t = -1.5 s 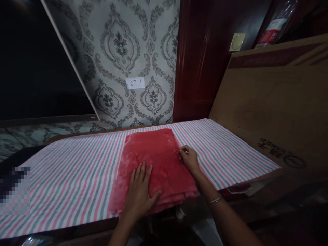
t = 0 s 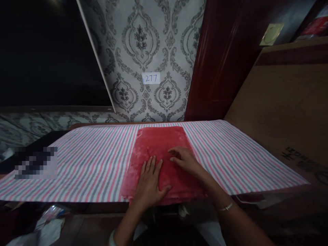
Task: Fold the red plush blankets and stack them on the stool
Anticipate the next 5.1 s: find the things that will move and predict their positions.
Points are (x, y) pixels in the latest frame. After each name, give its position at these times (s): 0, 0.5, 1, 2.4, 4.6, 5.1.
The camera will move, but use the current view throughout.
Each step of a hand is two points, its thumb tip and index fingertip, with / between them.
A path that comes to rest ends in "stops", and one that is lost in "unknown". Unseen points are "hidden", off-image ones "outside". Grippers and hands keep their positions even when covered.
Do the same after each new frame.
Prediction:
left hand: (168, 186)/(162, 160) (168, 186)/(161, 161) (166, 183)/(168, 164) (152, 134)/(148, 130) (172, 128)/(174, 127) (171, 124)/(171, 126)
right hand: (171, 159)/(167, 154) (172, 151)/(172, 154) (188, 171)/(181, 162) (174, 133)/(175, 129) (180, 123)/(178, 129) (180, 123)/(179, 128)

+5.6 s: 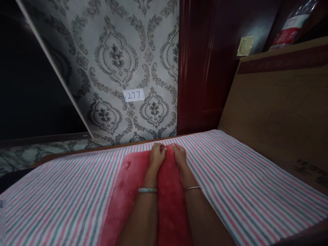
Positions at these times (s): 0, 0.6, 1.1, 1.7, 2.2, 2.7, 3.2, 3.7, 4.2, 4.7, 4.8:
folded red plush blanket: (160, 189) (160, 189) (160, 189) (160, 189) (160, 189) (160, 189) (160, 189) (160, 189) (162, 193) (153, 197) (159, 198)
left hand: (165, 149)/(166, 148) (164, 151)/(163, 153) (163, 151)/(162, 152) (145, 164)/(141, 157) (144, 178)/(140, 166) (139, 179)/(138, 168) (139, 180)/(138, 169) (139, 180)/(138, 169) (139, 179)/(137, 167) (167, 166)/(166, 162) (175, 180)/(174, 168)

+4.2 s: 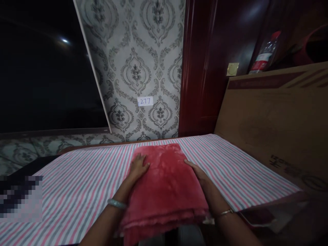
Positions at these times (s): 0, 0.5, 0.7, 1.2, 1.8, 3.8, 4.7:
folded red plush blanket: (164, 183) (158, 182) (163, 184) (158, 186) (162, 173) (161, 179) (161, 178)
left hand: (148, 163)/(146, 155) (172, 146)/(171, 147) (177, 157)/(176, 152) (134, 163)/(135, 167) (138, 156)/(133, 152) (137, 160)/(131, 159) (138, 163)/(136, 155)
right hand: (182, 162)/(176, 166) (179, 143)/(166, 148) (181, 155)/(172, 159) (184, 168)/(180, 168) (184, 161)/(182, 156) (186, 157)/(180, 155) (186, 160)/(183, 154)

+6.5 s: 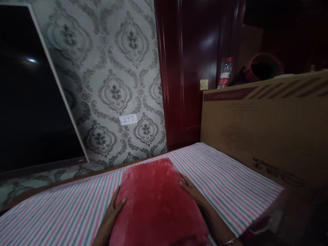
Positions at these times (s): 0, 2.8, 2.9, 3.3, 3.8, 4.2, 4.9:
left hand: (125, 194)/(120, 186) outside outside unknown

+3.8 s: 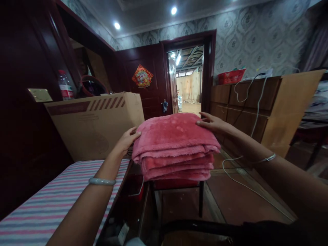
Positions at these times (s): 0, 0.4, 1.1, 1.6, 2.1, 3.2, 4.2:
left hand: (141, 132)/(139, 127) (168, 133)/(161, 123) (159, 145)/(158, 132) (140, 166)/(145, 152) (148, 155)/(152, 148) (151, 155)/(156, 152) (131, 175)/(137, 167)
right hand: (194, 123)/(194, 114) (168, 121)/(168, 115) (169, 124)/(168, 119) (172, 121)/(169, 121) (185, 133)/(183, 134) (166, 122)/(170, 128) (140, 199)/(145, 203)

